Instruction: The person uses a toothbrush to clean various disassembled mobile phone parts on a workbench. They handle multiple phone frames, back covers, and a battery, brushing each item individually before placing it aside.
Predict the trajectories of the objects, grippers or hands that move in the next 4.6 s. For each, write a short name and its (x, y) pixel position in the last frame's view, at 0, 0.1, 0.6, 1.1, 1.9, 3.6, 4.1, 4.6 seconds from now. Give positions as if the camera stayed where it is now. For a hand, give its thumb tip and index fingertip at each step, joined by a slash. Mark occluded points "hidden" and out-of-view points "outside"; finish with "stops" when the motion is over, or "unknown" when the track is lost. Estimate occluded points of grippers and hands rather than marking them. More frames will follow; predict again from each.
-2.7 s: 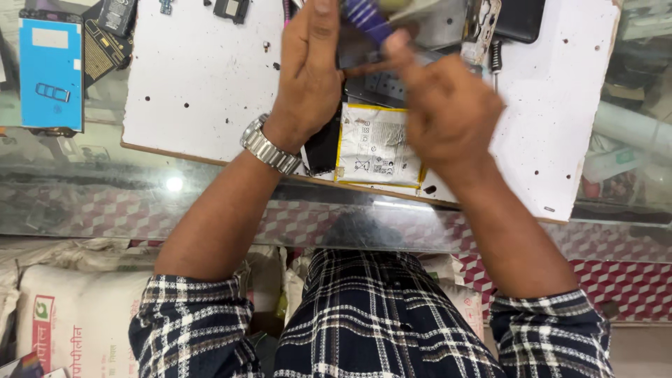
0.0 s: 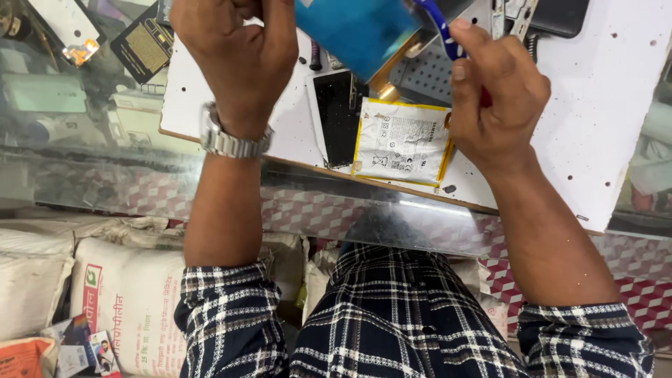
blue and pink toothbrush: (449, 42) (450, 43) (503, 33) (398, 39) (489, 54) (450, 57) (490, 41) (476, 59)
black phone screen with blue backing: (355, 26) (362, 19) (448, 22) (427, 20) (397, 21) (394, 57) (418, 68) (449, 80)
left hand: outside outside (392, 46)/outside (378, 34)/(390, 5) (361, 25)/(372, 17) (342, 23)/(340, 41) unknown
right hand: (462, 60)/(466, 33) (462, 58)/(468, 30) (490, 35)/outside (447, 63)/(418, 32) (475, 51)/(460, 26) (468, 67)/(468, 42) (507, 55)/(504, 45) (477, 66)/(488, 43)

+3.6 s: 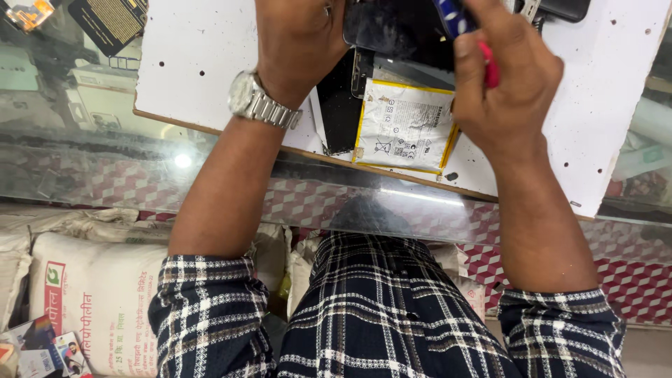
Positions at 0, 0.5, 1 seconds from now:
blue and pink toothbrush: (464, 31) (504, 16) (491, 34)
black phone screen with blue backing: (404, 29) (426, 42) (453, 54)
right hand: (483, 43)/(486, 15) (521, 32)/(519, 21) (491, 43)/(507, 17)

